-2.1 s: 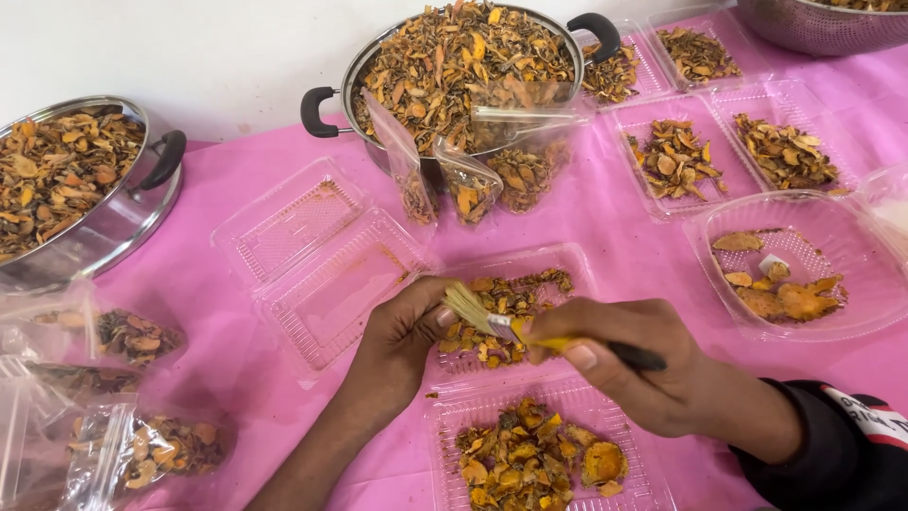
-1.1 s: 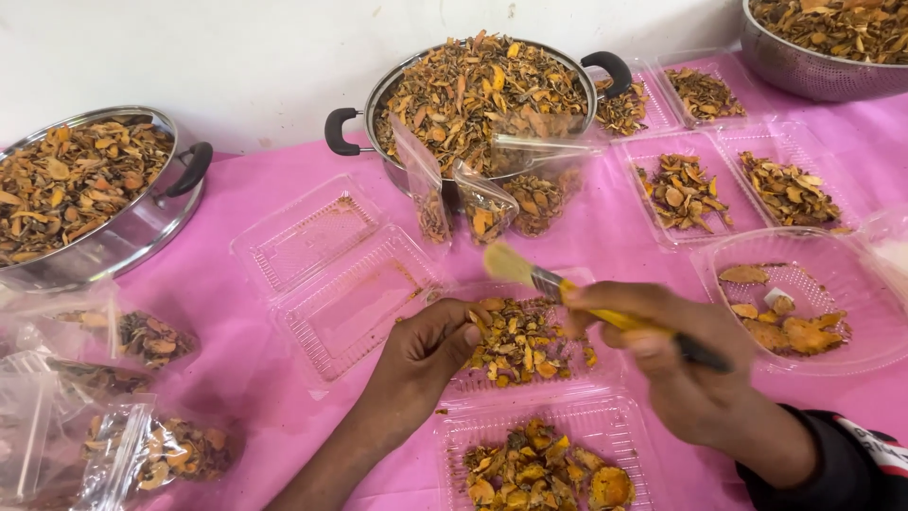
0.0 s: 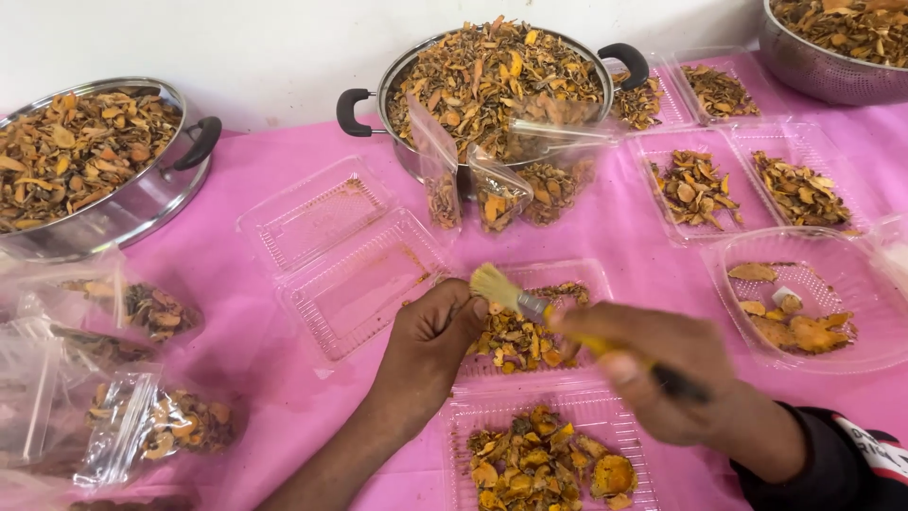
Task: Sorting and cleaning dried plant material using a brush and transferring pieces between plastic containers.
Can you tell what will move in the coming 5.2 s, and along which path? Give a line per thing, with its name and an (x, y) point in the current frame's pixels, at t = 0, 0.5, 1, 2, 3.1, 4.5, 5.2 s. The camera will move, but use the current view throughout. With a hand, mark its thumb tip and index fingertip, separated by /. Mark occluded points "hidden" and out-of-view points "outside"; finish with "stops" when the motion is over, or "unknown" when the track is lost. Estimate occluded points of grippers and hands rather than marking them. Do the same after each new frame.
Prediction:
yellow-handled paintbrush: (579, 332) (593, 352) (564, 296) (892, 271) (572, 281) (626, 289) (585, 350)
round pale orange dried slice: (496, 300) (477, 287) (505, 305) (820, 273) hidden hidden hidden
left hand: (483, 303)/(481, 333) (468, 289)/(449, 328) (494, 310)/(497, 337) (459, 311)/(470, 315) (481, 328)/(486, 332) (488, 316)/(478, 341) (484, 313)/(476, 340)
right hand: (620, 367)/(574, 332) (608, 374)/(575, 344) (555, 336)/(547, 301) (815, 284)/(844, 284) (548, 333)/(541, 327) (662, 302)/(603, 289) (642, 384)/(579, 346)

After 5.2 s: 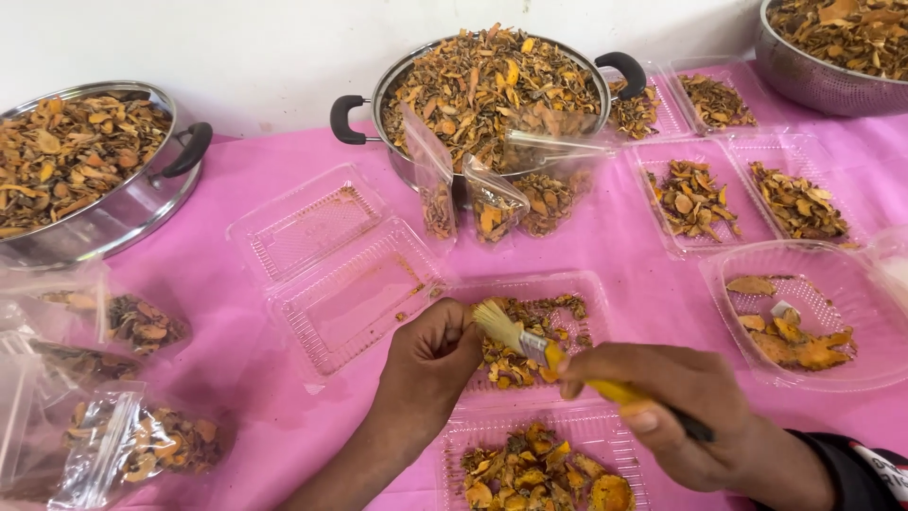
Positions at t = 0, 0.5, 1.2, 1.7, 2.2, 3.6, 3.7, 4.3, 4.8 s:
yellow-handled paintbrush: (585, 372) (577, 328) (562, 329) (562, 334) (598, 336) (601, 400) (622, 358) (740, 283) (737, 283)
narrow yellow dried slice: hidden (490, 324) (508, 339) (522, 350) (485, 329) (488, 328) (488, 328) (640, 312) (812, 294)
left hand: (481, 327)/(472, 355) (480, 333)/(468, 355) (517, 366)/(523, 340) (504, 369)/(500, 387) (481, 349)/(471, 360) (483, 344)/(474, 363) (481, 348)/(472, 365) (472, 330)/(474, 339) (450, 336)/(459, 305)
right hand: (645, 410)/(578, 366) (597, 384)/(563, 358) (543, 358)/(535, 340) (538, 365)/(541, 342) (620, 353)/(576, 329) (636, 423)/(581, 401) (633, 373)/(584, 354) (714, 320)/(703, 302) (720, 330)/(670, 306)

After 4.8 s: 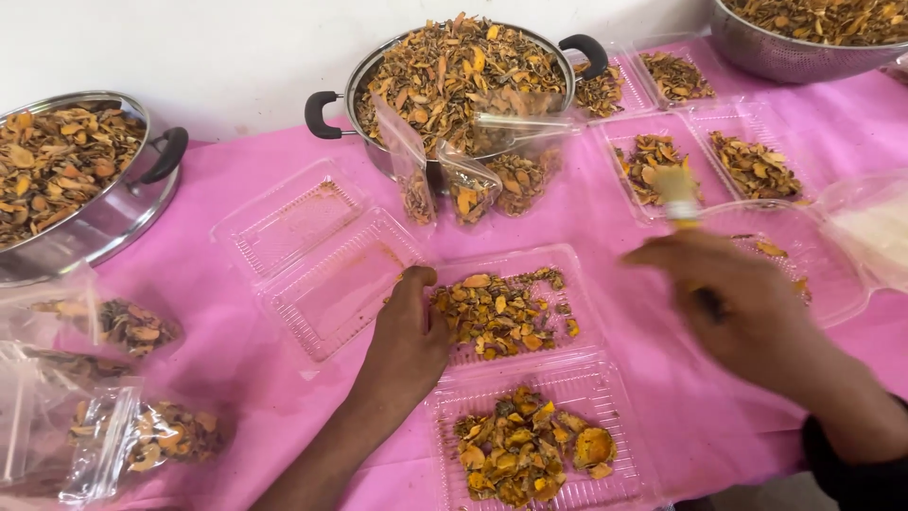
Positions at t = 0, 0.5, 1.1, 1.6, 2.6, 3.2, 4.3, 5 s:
yellow-handled paintbrush: (691, 241) (458, 289) (475, 277) (527, 261) (523, 276) (517, 333) (527, 338) (510, 269)
left hand: (434, 316)/(441, 287) (430, 309)/(438, 287) (432, 302)/(438, 283) (482, 324)/(469, 344) (457, 315)/(446, 331) (444, 306)/(434, 318) (451, 318)/(441, 319) (473, 321)/(481, 324)
right hand: (680, 287)/(633, 268) (455, 355)/(455, 347) (463, 325)/(462, 326) (502, 301)/(501, 304) (530, 295)/(496, 272) (544, 382)/(506, 340) (560, 363)/(514, 338) (499, 326)/(484, 309)

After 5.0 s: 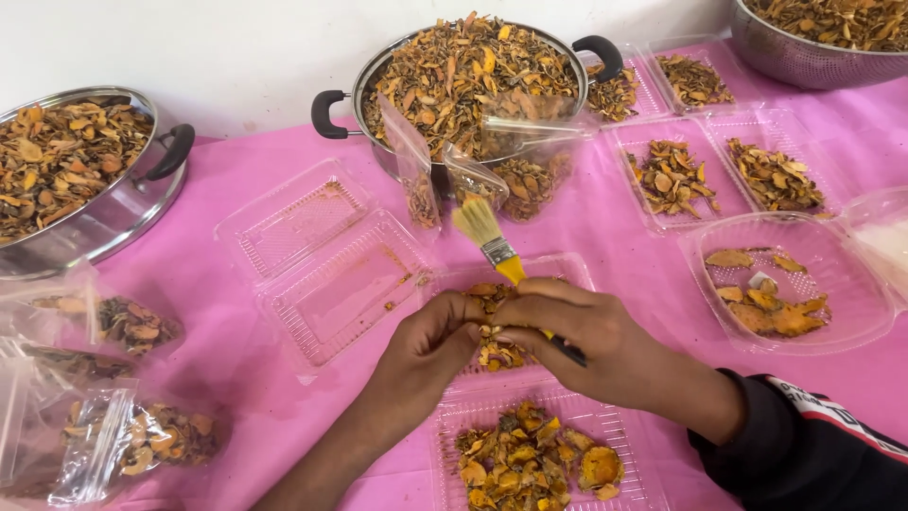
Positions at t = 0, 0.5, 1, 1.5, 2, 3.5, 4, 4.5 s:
yellow-handled paintbrush: (518, 280) (580, 269) (536, 349) (576, 302) (566, 338) (510, 224) (512, 235) (549, 250)
small pale dried chip: (487, 332) (460, 289) (447, 297) (459, 292) (456, 289) hidden hidden hidden
left hand: (478, 330)/(486, 334) (451, 295)/(447, 323) (446, 293)/(452, 317) (455, 305)/(446, 327) (446, 292)/(428, 325) (436, 320)/(438, 290) (439, 315)/(441, 299) (465, 313)/(469, 313)
right hand: (505, 338)/(490, 320) (622, 306)/(559, 251) (579, 384)/(528, 351) (611, 332)/(560, 310) (593, 360)/(557, 345) (538, 304)/(494, 292) (531, 307)/(485, 291) (512, 303)/(504, 296)

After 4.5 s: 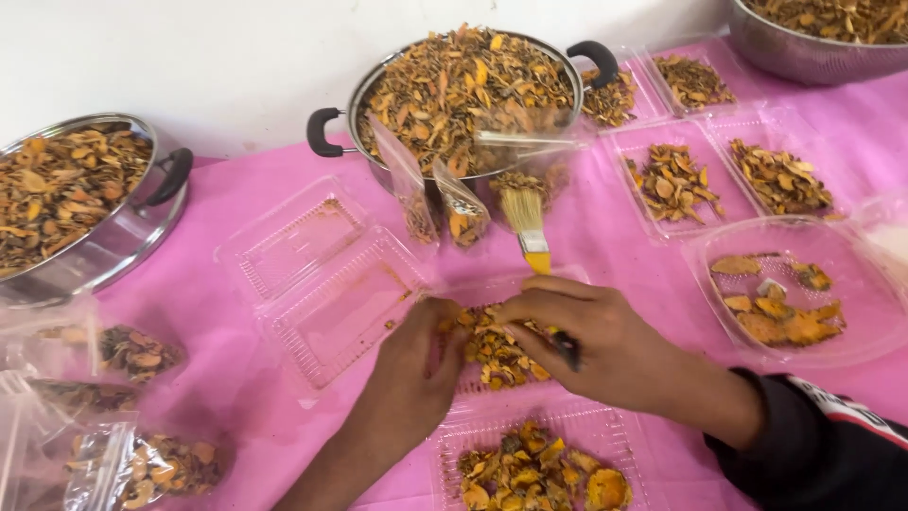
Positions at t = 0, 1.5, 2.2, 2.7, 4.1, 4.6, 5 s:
yellow-handled paintbrush: (542, 273) (532, 366) (559, 353) (505, 322) (536, 380) (532, 388) (552, 393)
oval orange dried slice: hidden hidden (454, 320) (471, 332) hidden hidden (448, 315)
left hand: (462, 335)/(466, 335) (456, 328)/(442, 355) (449, 328)/(443, 352) (469, 337)/(470, 358) (460, 339)/(443, 359) (457, 331)/(447, 353) (445, 339)/(431, 358)
right hand: (507, 328)/(498, 321) (575, 395)/(531, 350) (601, 389)/(550, 344) (494, 384)/(479, 338) (549, 403)/(517, 361) (552, 425)/(516, 381) (556, 411)/(519, 376)

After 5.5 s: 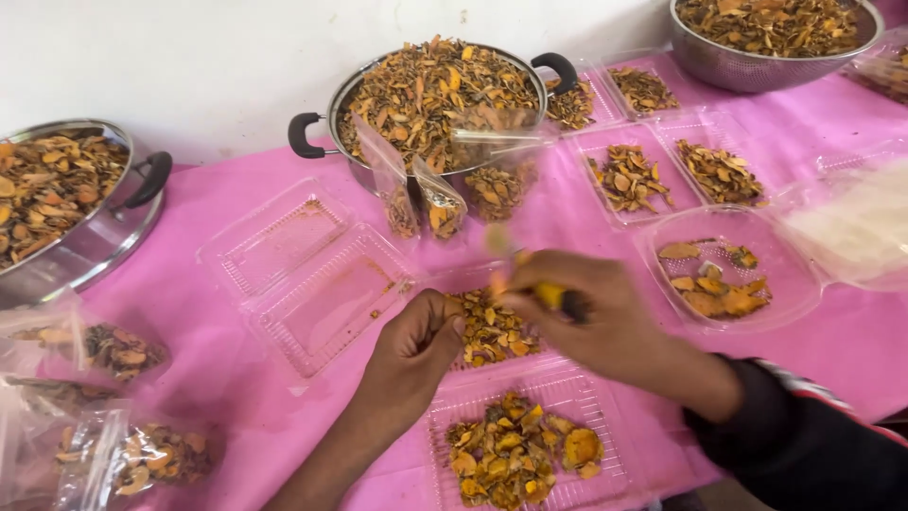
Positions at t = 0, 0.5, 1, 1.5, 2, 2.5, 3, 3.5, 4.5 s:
yellow-handled paintbrush: (536, 280) (714, 235) (450, 291) (493, 292) (522, 271) (545, 292) (555, 299) (562, 296) (499, 289)
oval orange dried slice: (498, 285) (675, 268) stops
small golden dried slice: hidden hidden hidden (465, 328) (458, 318) (454, 309) (450, 306) (447, 304) (478, 317)
left hand: (461, 325)/(461, 339) (426, 324)/(424, 300) (416, 322)/(416, 299) (454, 329)/(459, 339) (454, 319)/(448, 341) (447, 310)/(434, 338) (443, 307)/(436, 334) (440, 306)/(434, 333) (465, 332)/(459, 349)
right hand: (515, 303)/(513, 303) (686, 249)/(674, 248) (445, 346)/(438, 338) (464, 324)/(461, 320) (530, 278)/(501, 271) (586, 293)/(525, 300) (600, 296)/(530, 302) (603, 301)/(537, 300) (485, 310)/(477, 307)

